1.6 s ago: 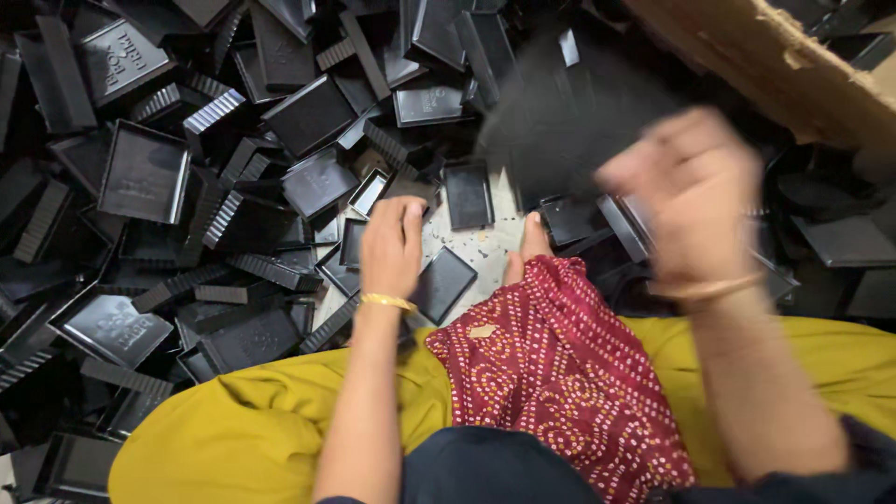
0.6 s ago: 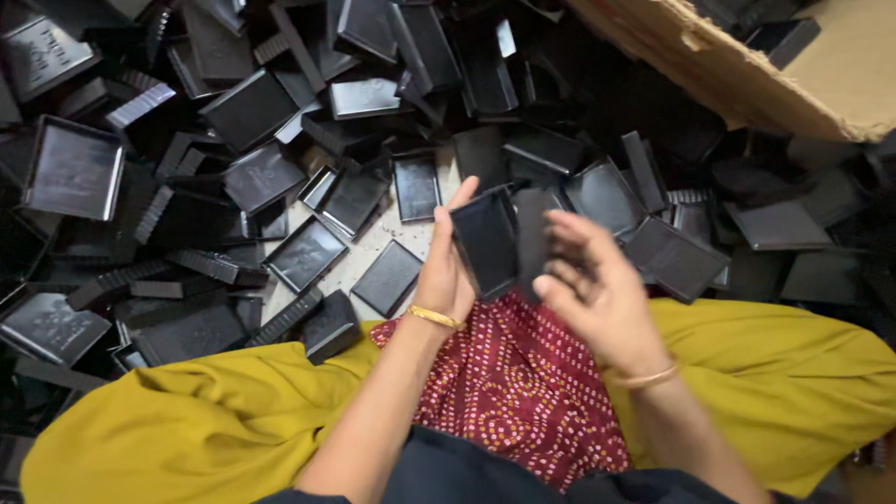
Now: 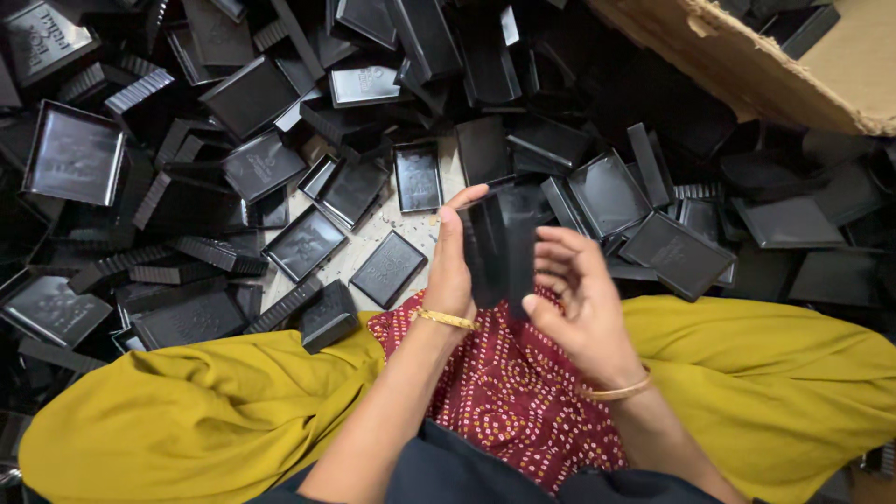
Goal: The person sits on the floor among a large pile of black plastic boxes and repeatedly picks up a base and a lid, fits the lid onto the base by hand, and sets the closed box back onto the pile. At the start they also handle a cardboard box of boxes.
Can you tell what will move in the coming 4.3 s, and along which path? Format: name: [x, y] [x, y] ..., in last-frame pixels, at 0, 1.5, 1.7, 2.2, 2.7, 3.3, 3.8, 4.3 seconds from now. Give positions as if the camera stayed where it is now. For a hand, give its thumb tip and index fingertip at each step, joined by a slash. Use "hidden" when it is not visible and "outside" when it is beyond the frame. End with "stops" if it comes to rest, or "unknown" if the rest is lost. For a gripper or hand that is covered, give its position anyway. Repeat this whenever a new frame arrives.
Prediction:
black plastic box base: [417, 176] [433, 213] [459, 234] [475, 258] [474, 256] hidden hidden hidden
black plastic box lid: [563, 207] [563, 207] [569, 213] [500, 242] [464, 269] hidden hidden hidden
black plastic box base: [518, 200] [518, 200] [518, 200] [518, 200] [518, 200] [521, 202] [483, 213] [486, 244]
black plastic box lid: [610, 193] [610, 193] [610, 193] [610, 193] [610, 193] [610, 193] [555, 164] [515, 209]
left hand: [442, 209]/[486, 190] [429, 231]/[431, 197] [422, 216]/[427, 181] [436, 208]/[481, 198] [408, 203]/[433, 227] [512, 236]/[505, 199] [502, 255]/[488, 194] [517, 282]/[504, 220]
right hand: [524, 300]/[545, 229] [577, 230]/[592, 221] [570, 242]/[598, 218] [501, 290]/[526, 243] [497, 307]/[508, 268] [582, 103]/[588, 95] [563, 207]/[581, 160] [526, 256]/[541, 195]

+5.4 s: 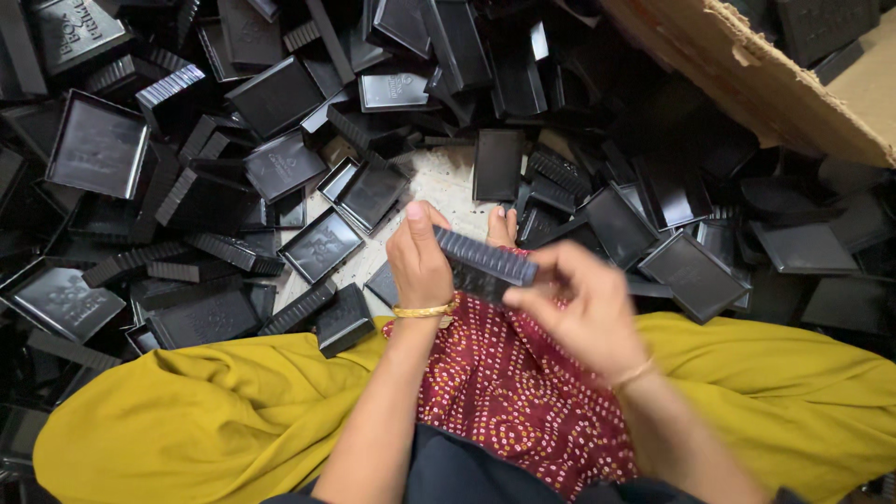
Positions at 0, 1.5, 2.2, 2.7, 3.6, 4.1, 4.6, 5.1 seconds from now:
black plastic box base: [483, 256] [505, 264] hidden hidden hidden hidden hidden hidden
black plastic box base: hidden hidden [442, 220] [445, 232] [503, 264] [772, 36] hidden hidden
black plastic box lid: hidden [625, 281] [615, 280] [559, 278] [496, 280] [773, 36] hidden hidden
black plastic box base: [382, 283] [382, 283] [382, 283] [382, 283] [382, 283] [455, 265] [452, 230] [481, 254]
black plastic box lid: [619, 224] [619, 224] [619, 224] [619, 224] [619, 224] [619, 224] [619, 226] [524, 244]
left hand: [417, 206]/[442, 225] [439, 198]/[458, 226] [459, 256]/[416, 201] [397, 235]/[457, 199] [451, 206]/[464, 227] [461, 216]/[471, 188] [440, 219]/[439, 189] [473, 215]/[482, 185]
right hand: [513, 291]/[531, 265] [516, 310]/[536, 290] [620, 293]/[616, 258] [564, 325]/[536, 274] [503, 315]/[507, 267] [773, 137]/[781, 120] [609, 268]/[630, 248] [502, 253]/[551, 199]

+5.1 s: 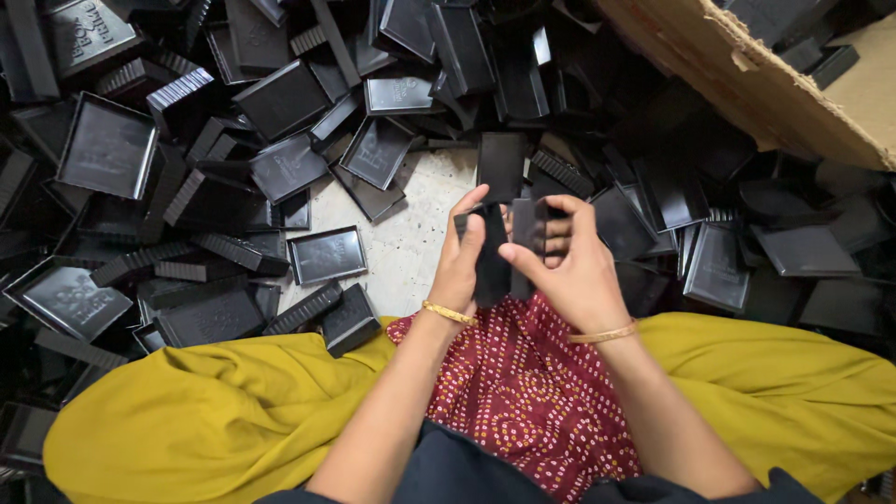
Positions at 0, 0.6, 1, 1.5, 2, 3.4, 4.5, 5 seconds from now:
black plastic box base: [484, 253] [499, 256] [588, 134] hidden hidden hidden hidden hidden
black plastic box lid: [526, 245] [491, 269] [589, 134] hidden hidden hidden hidden hidden
black plastic box base: hidden hidden hidden [576, 245] [532, 210] [509, 248] hidden hidden
black plastic box lid: hidden hidden hidden [618, 228] [658, 201] [502, 266] hidden hidden
black plastic box base: hidden hidden hidden hidden hidden hidden [567, 214] [523, 236]
black plastic box lid: hidden hidden hidden hidden hidden [613, 223] [598, 216] [549, 230]
left hand: [476, 216]/[484, 186] [442, 199]/[462, 220] [486, 194]/[497, 191] [585, 258]/[585, 250] [507, 216]/[503, 158] [465, 185]/[472, 213] [573, 191]/[584, 150] [498, 185]/[534, 185]
right hand: [505, 254]/[552, 201] [495, 310]/[517, 269] [623, 178]/[640, 162] [606, 273]/[652, 215] [698, 239]/[695, 241] [520, 295]/[538, 273] [592, 229]/[613, 183] [544, 270]/[570, 216]

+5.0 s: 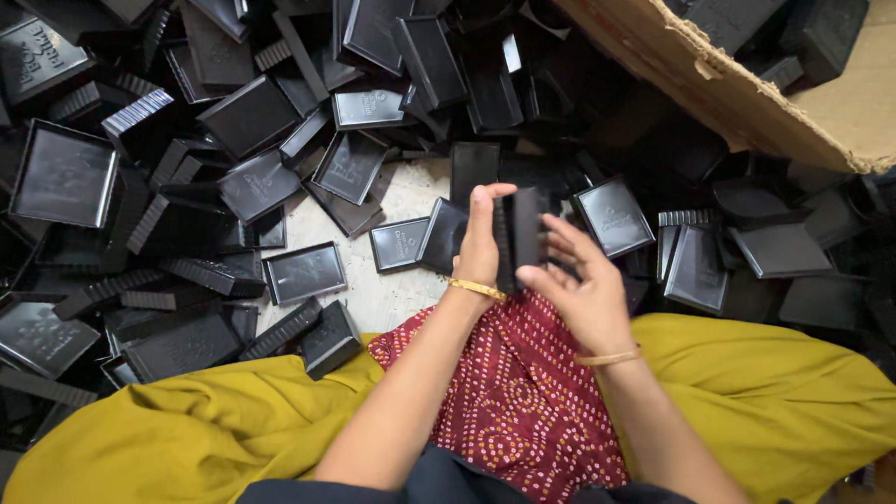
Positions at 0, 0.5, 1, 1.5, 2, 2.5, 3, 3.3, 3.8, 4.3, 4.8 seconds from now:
black plastic box lid: [528, 238] [501, 259] hidden hidden hidden hidden hidden hidden hidden hidden hidden
black plastic box base: hidden [530, 228] [526, 218] [543, 221] [514, 223] [516, 230] [501, 215] hidden hidden hidden hidden
black plastic box lid: [613, 217] [613, 217] [613, 217] [623, 195] [538, 219] [533, 230] [494, 234] hidden hidden hidden hidden
black plastic box base: [475, 168] [475, 168] [475, 168] [475, 168] [475, 168] [475, 168] [475, 168] [474, 172] [517, 205] [537, 212] [466, 213]
black plastic box lid: hidden hidden hidden hidden hidden hidden hidden [570, 269] [570, 251] [597, 207] [508, 199]
left hand: [475, 193]/[512, 191] [443, 179]/[470, 204] [557, 229]/[547, 220] [542, 207]/[547, 168] [486, 169]/[529, 156] [489, 174]/[527, 162] [433, 156]/[459, 184] [506, 195]/[489, 200] [501, 213]/[503, 145] [526, 195]/[518, 156] [446, 183]/[466, 159]
right hand: [525, 278]/[549, 222] [525, 288]/[542, 258] [722, 145]/[728, 131] [607, 238]/[643, 197] [534, 262]/[558, 211] [530, 271]/[542, 218] [525, 254]/[541, 226] [677, 143]/[680, 122] [557, 260]/[568, 208] [589, 232]/[579, 225] [505, 256]/[514, 205]

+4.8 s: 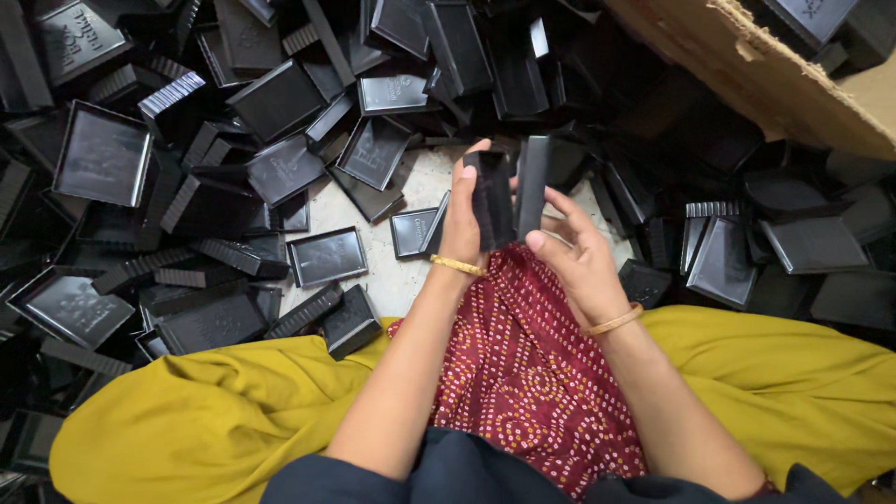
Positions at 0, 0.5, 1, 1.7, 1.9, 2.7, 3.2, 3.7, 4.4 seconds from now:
black plastic box base: [490, 199] [496, 226] [677, 33] hidden hidden hidden hidden hidden hidden
black plastic box lid: [532, 186] [491, 243] [679, 32] hidden hidden hidden hidden hidden hidden
black plastic box base: [374, 151] [374, 151] [374, 151] [448, 229] [469, 252] [459, 244] [463, 256] [457, 249] [600, 69]
black plastic box lid: hidden [552, 221] [552, 221] [549, 186] [491, 219] [488, 251] [479, 257] [470, 247] [583, 76]
left hand: [469, 170]/[489, 146] [461, 171]/[444, 193] [383, 174]/[372, 169] [441, 249]/[411, 187] [448, 229]/[426, 180] [394, 195]/[454, 196] [406, 189]/[457, 198] [397, 190]/[446, 197] [389, 221]/[371, 245]
right hand: [528, 244]/[538, 193] [526, 256]/[522, 230] [719, 88]/[712, 73] [552, 199]/[580, 157] [500, 242]/[528, 213] [482, 299]/[494, 238] [482, 295]/[493, 239] [479, 293]/[484, 238] [611, 110]/[616, 107]

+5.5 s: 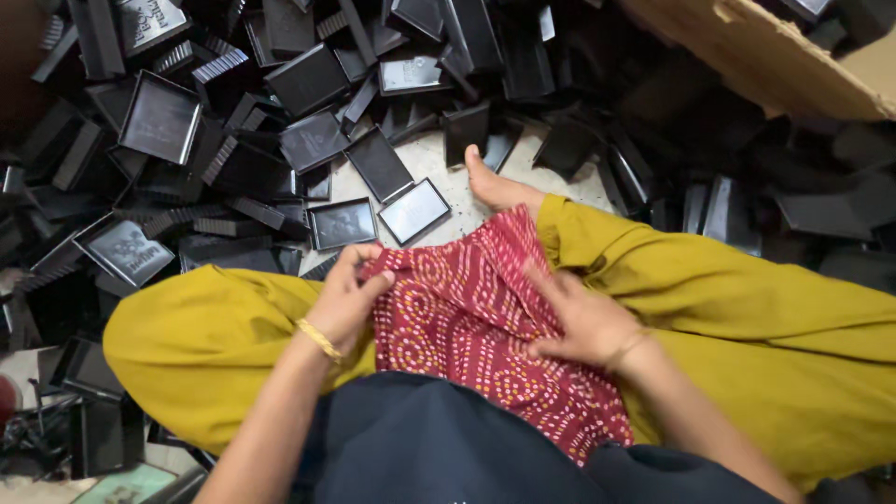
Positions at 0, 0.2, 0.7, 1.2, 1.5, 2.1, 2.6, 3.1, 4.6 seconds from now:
left hand: [391, 277]/[387, 261] [353, 267]/[360, 253] [326, 255]/[321, 253] [68, 380]/[56, 391] [153, 342]/[128, 359] [273, 172]/[229, 139] [363, 48]/outside [365, 130]/[365, 94] [447, 173]/[426, 129]
right hand: [530, 338]/[527, 266] [583, 292]/[569, 271] [662, 235]/[657, 192] [434, 232]/[385, 197] [373, 361]/[332, 382] [324, 253]/[288, 237] [440, 153]/[426, 90] unknown

